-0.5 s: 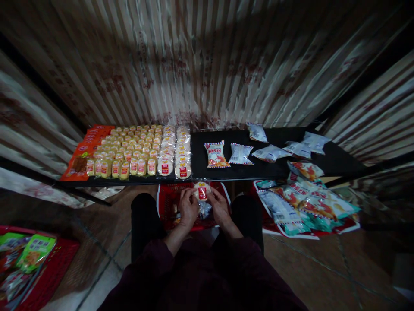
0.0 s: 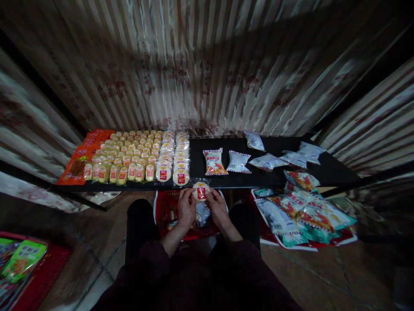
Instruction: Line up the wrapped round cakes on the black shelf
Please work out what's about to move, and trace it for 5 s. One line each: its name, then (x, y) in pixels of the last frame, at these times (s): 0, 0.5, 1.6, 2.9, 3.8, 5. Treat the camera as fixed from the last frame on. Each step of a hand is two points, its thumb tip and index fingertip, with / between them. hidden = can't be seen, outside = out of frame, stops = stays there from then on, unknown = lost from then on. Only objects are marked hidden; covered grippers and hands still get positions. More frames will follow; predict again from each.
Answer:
wrapped round cake with red label: (201, 192) (202, 178) (206, 164) (203, 152) hidden (199, 136)
red and white snack bag with striped edges: (215, 162) (215, 162) (223, 161) stops
left hand: (192, 198)/(196, 191) (191, 188)/(196, 180) (198, 177)/(201, 168) (201, 163)/(201, 156) unknown
right hand: (206, 191)/(204, 187) (206, 181)/(205, 177) (209, 166)/(209, 166) (207, 155)/(207, 152) unknown

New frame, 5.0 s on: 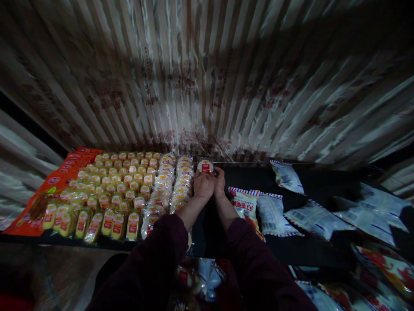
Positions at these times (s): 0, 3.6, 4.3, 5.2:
right hand: (211, 172)/(214, 168) (211, 208)/(205, 204) (207, 221)/(202, 214) (202, 285)/(193, 269)

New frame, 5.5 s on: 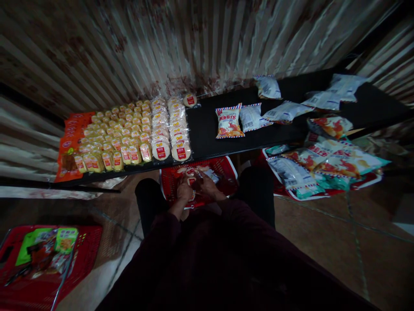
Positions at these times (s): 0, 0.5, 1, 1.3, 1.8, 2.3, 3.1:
wrapped round cake with red label: (192, 181) (194, 183) (198, 178) (202, 185) (201, 179) (197, 180) (197, 181)
left hand: (190, 186)/(191, 177) (192, 187)/(190, 179) (195, 182)/(193, 178) (197, 183)/(196, 177) (195, 181)/(193, 178) (190, 177)/(187, 175) (192, 180)/(188, 176)
right hand: (195, 183)/(194, 173) (199, 180)/(200, 181) unknown

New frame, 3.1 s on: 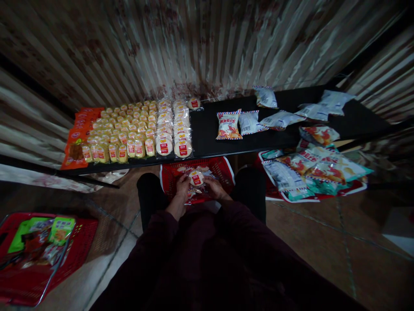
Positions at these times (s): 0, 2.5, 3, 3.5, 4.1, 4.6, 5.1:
wrapped round cake with red label: (196, 179) (192, 180) (194, 180) (198, 182) (201, 178) (203, 177) (205, 174)

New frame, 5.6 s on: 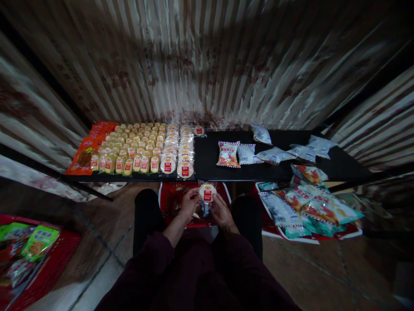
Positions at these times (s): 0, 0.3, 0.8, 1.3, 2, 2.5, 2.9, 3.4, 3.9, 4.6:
wrapped round cake with red label: (208, 194) (209, 187) (211, 179) (211, 169) (210, 160) (209, 153) (208, 149) (207, 145) (207, 140) (203, 135)
left hand: (202, 196)/(200, 190) (203, 191)/(202, 186) (203, 185)/(203, 180) (203, 177)/(204, 171) (205, 171)/(207, 162) (207, 167)/(207, 156) (206, 163)/(205, 152) (206, 157)/(203, 148) (208, 152)/(205, 142) (206, 147)/(205, 140)
right hand: (213, 195)/(213, 192) (215, 188)/(214, 185) (217, 183)/(216, 178) (216, 174)/(217, 169) (215, 167)/(217, 160) (214, 160)/(216, 155) (214, 156)/(215, 152) (212, 151)/(213, 147) (212, 146)/(213, 143) (209, 140)/(210, 137)

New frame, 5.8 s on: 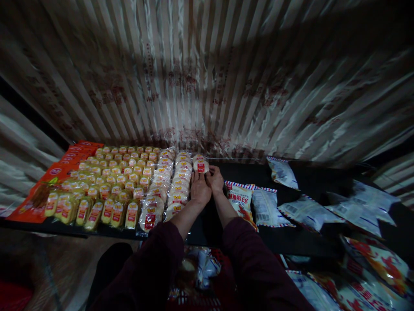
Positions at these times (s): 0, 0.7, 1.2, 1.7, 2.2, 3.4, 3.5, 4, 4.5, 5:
left hand: (205, 181)/(204, 173) (205, 182)/(203, 172) (206, 178)/(204, 173) (206, 177)/(203, 173) (206, 179)/(203, 173) (182, 183)/(183, 172) (182, 182)/(183, 171) (183, 186)/(182, 173) (174, 176)/(171, 167) (178, 186)/(178, 174)
right hand: (208, 173)/(209, 168) (208, 171)/(208, 168) (208, 173)/(207, 168) (209, 173)/(207, 167) (209, 175)/(206, 169) (189, 168)/(186, 165) (189, 167)/(186, 164) (190, 166)/(188, 163) (189, 165)/(186, 162) (193, 168)/(188, 165)

